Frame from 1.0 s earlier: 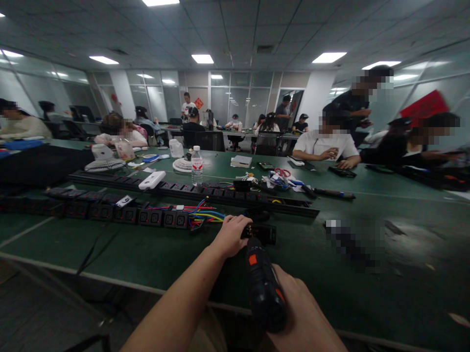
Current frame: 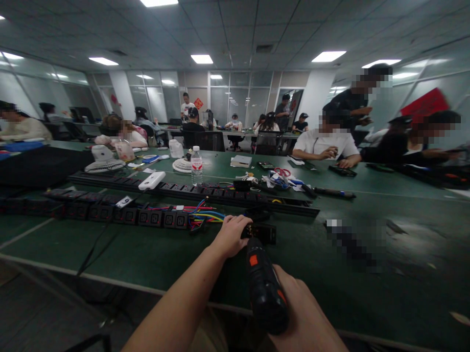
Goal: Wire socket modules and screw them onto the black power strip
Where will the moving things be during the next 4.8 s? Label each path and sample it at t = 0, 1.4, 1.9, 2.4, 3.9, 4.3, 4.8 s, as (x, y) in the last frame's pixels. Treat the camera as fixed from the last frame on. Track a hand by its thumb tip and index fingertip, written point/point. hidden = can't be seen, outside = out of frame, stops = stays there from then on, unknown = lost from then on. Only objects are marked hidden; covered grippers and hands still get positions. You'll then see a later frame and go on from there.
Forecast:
black and orange cordless screwdriver: (266, 286) hidden hidden (301, 243) (300, 233) stops
black socket module: (261, 234) (260, 233) (261, 231) (261, 233) (253, 237) stops
left hand: (247, 237)/(254, 225) (253, 243)/(253, 224) (256, 243)/(250, 221) (257, 247)/(246, 227) (240, 231)/(243, 233) (241, 230)/(245, 230) (239, 233)/(242, 233)

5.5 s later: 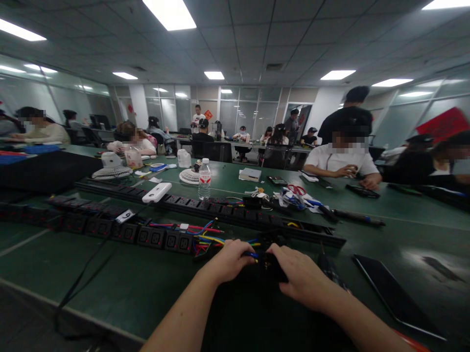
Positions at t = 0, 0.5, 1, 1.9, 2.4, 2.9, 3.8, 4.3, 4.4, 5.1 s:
black socket module: (272, 267) (269, 271) (268, 269) (269, 264) (268, 263) (266, 262) (265, 261) (264, 260) (262, 259) (259, 256)
right hand: (286, 283)/(268, 257) (281, 287)/(264, 262) (264, 286)/(262, 261) (262, 273)/(263, 260) (270, 268)/(260, 265) (268, 263)/(263, 264) (269, 263)/(263, 261) (265, 262)/(264, 265) (264, 261)/(264, 265) (260, 254)/(262, 256)

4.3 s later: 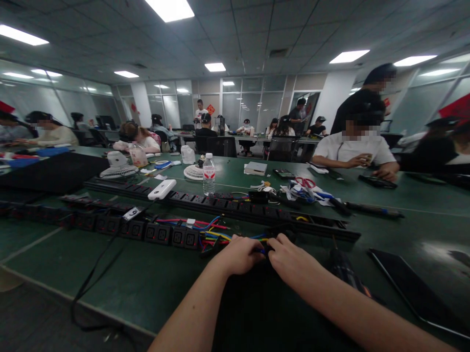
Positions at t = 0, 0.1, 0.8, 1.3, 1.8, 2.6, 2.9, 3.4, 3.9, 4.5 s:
black socket module: (272, 256) (271, 255) (268, 251) (272, 253) (272, 254) (274, 250) (274, 250) (272, 251) (279, 251) (275, 267)
left hand: (262, 256)/(263, 254) (262, 256)/(263, 254) (262, 249)/(262, 247) (263, 251)/(262, 249) (264, 250)/(262, 250) (262, 250)/(262, 249) (262, 249)/(262, 247) (263, 250)/(262, 248) (260, 248)/(263, 243) (260, 260)/(260, 260)
right hand: (274, 258)/(273, 261) (273, 257)/(273, 261) (269, 249)/(271, 251) (280, 251)/(270, 252) (283, 256)/(271, 251) (279, 253)/(272, 251) (282, 252)/(274, 252) (278, 253)/(272, 253) (283, 263)/(274, 243) (278, 283)/(272, 259)

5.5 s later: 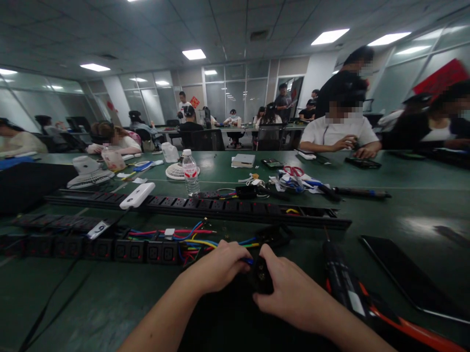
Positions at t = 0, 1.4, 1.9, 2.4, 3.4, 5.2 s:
black socket module: (261, 276) hidden (256, 271) (247, 265) (252, 273) (273, 284)
left hand: (244, 266)/(250, 266) (248, 266)/(251, 267) (249, 270)/(251, 267) (248, 277)/(256, 258) (261, 301)/(256, 266) (247, 262)/(249, 266)

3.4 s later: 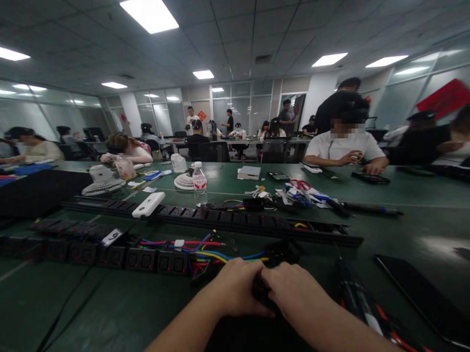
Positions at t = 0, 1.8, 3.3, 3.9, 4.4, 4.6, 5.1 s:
black socket module: (263, 290) (286, 304) (281, 297) (265, 286) stops
left hand: (273, 322)/(267, 283) (258, 278)/(260, 283) (260, 270)/(257, 273) (258, 271)/(260, 272) (259, 274)/(260, 275) stops
right hand: (278, 291)/(269, 287) (304, 326)/(290, 300) (284, 331)/(273, 276) (267, 268)/(264, 279) (279, 279)/(262, 276) (282, 281)/(261, 273) (284, 289)/(264, 284)

